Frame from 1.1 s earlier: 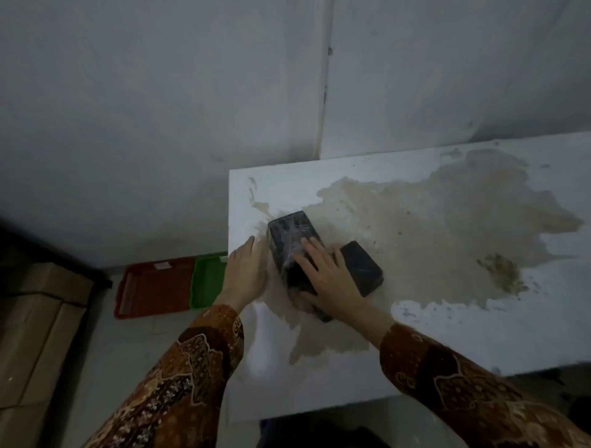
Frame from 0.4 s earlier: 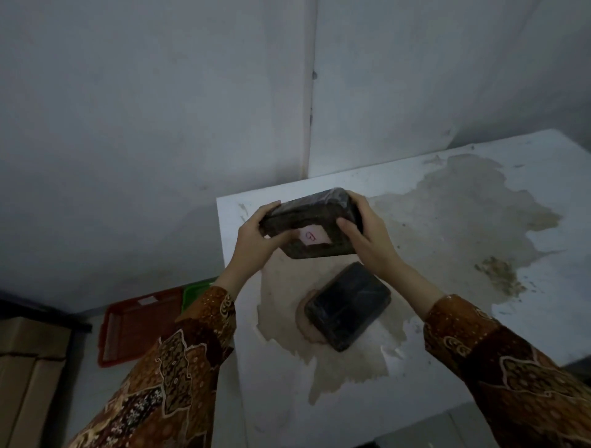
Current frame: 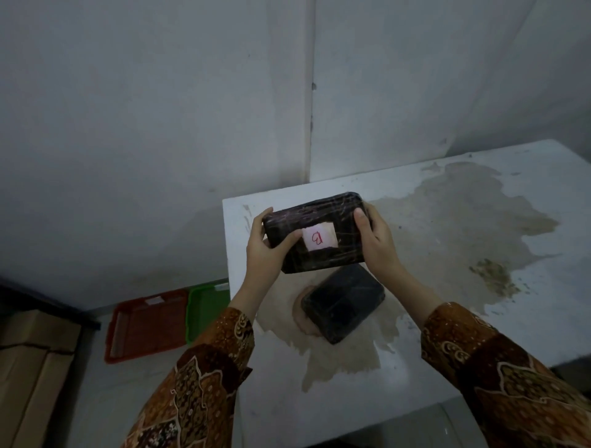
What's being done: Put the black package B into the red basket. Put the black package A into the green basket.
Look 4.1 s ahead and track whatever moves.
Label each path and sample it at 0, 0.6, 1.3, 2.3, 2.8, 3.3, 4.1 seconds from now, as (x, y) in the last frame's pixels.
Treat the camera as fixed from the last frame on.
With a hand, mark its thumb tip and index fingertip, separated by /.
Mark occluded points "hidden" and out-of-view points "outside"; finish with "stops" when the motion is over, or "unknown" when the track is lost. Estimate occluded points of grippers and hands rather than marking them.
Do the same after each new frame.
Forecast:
black package labeled B: (316, 233) (344, 264) (364, 302) (72, 340) (135, 328) (150, 325) (150, 325)
left hand: (298, 230)/(275, 209) (341, 241)/(307, 211) (350, 291)/(347, 282) (33, 349)/(36, 352) (114, 337)/(112, 331) (138, 333)/(133, 325) (107, 309)/(116, 298)
right hand: (357, 209)/(346, 205) (353, 252)/(351, 235) (382, 268)/(375, 256) (102, 332)/(116, 323) (148, 322)/(155, 323) (155, 323)/(166, 316) (160, 335)/(168, 315)

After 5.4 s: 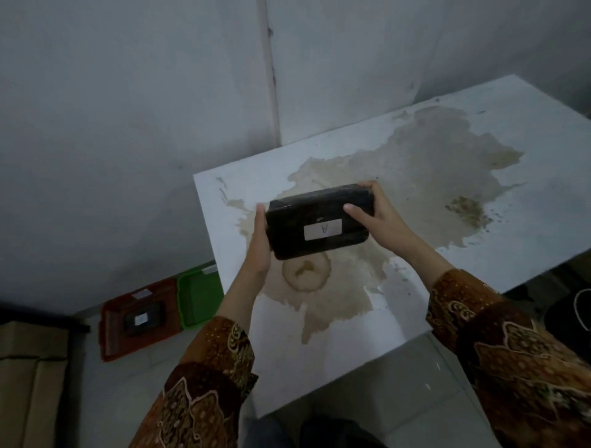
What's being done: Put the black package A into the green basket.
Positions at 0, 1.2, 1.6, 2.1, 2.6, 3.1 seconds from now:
black package labeled A: (320, 222) (320, 211) (233, 251) (101, 305) (173, 297) (206, 291)
left hand: (260, 205)/(293, 207) (287, 225)/(275, 214) (204, 249)/(202, 244) (85, 315)/(81, 315) (163, 308)/(162, 305) (204, 300)/(205, 297)
right hand: (345, 205)/(350, 192) (348, 200)/(364, 187) (265, 238)/(274, 213) (154, 292)/(162, 284) (206, 299)/(210, 295) (223, 290)/(229, 285)

